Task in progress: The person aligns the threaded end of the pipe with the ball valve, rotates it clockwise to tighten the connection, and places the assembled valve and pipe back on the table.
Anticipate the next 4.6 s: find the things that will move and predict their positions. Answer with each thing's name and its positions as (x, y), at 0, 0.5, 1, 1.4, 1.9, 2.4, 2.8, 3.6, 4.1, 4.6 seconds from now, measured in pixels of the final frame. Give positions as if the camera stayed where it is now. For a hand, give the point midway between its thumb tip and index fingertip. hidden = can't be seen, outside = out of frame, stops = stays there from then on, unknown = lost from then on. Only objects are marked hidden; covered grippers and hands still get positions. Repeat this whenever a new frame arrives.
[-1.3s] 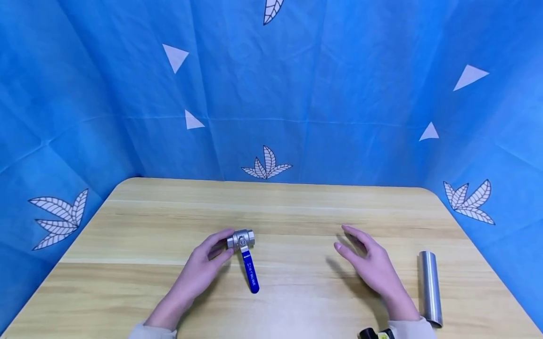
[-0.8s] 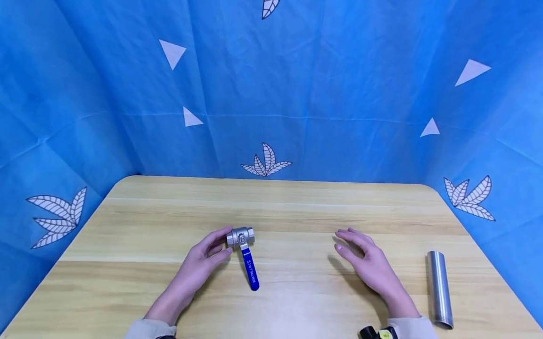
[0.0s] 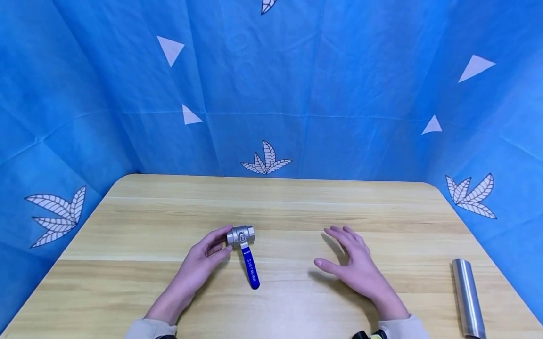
threaded steel pipe: (468, 299) (468, 299) (468, 299) (467, 298) (467, 298) (449, 291) (419, 275) (372, 257) (366, 257) (367, 255)
right hand: (318, 245) (305, 253) (358, 227) (438, 241) (466, 265) (456, 269) (439, 267) (396, 256) (387, 239) (367, 258)

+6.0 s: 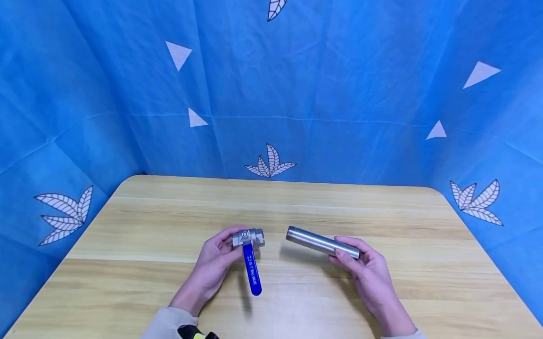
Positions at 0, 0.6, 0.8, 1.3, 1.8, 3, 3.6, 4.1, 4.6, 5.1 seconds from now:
steel ball valve with blue handle: (248, 242) (258, 252) stops
threaded steel pipe: (323, 244) (311, 253) (311, 253) stops
left hand: (245, 240) (257, 247) (256, 248) (255, 247) (257, 248) (258, 249) (255, 245) (256, 250) (254, 249) (258, 244)
right hand: (333, 247) (322, 254) (322, 254) (322, 248) (323, 248) (330, 239) (318, 248) (324, 243) (317, 251) (320, 245)

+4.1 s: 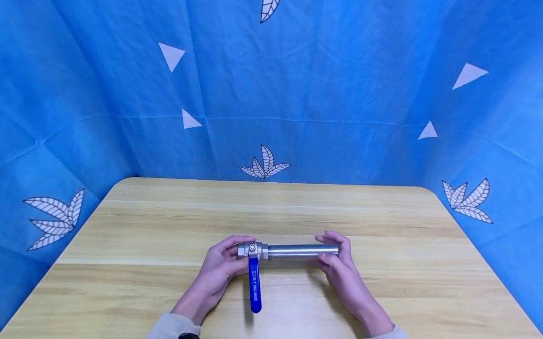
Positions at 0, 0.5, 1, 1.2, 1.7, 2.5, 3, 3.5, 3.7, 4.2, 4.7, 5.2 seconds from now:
right hand: (319, 244) (312, 251) (315, 246) (316, 245) (313, 248) (312, 254) (311, 261) (311, 253) (309, 255) (311, 255) (310, 260) (311, 252)

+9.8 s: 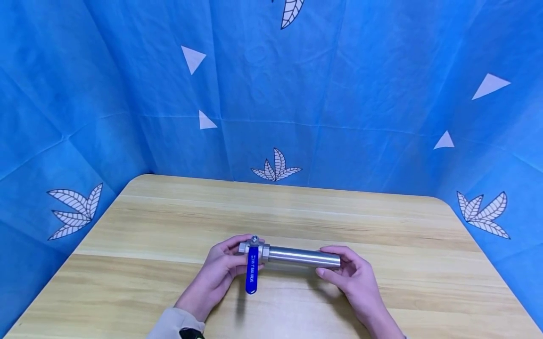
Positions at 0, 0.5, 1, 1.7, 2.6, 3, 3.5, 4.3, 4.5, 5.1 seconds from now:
left hand: (251, 247) (255, 250) (255, 250) (255, 250) (256, 250) (256, 250) (259, 249) (260, 253) stops

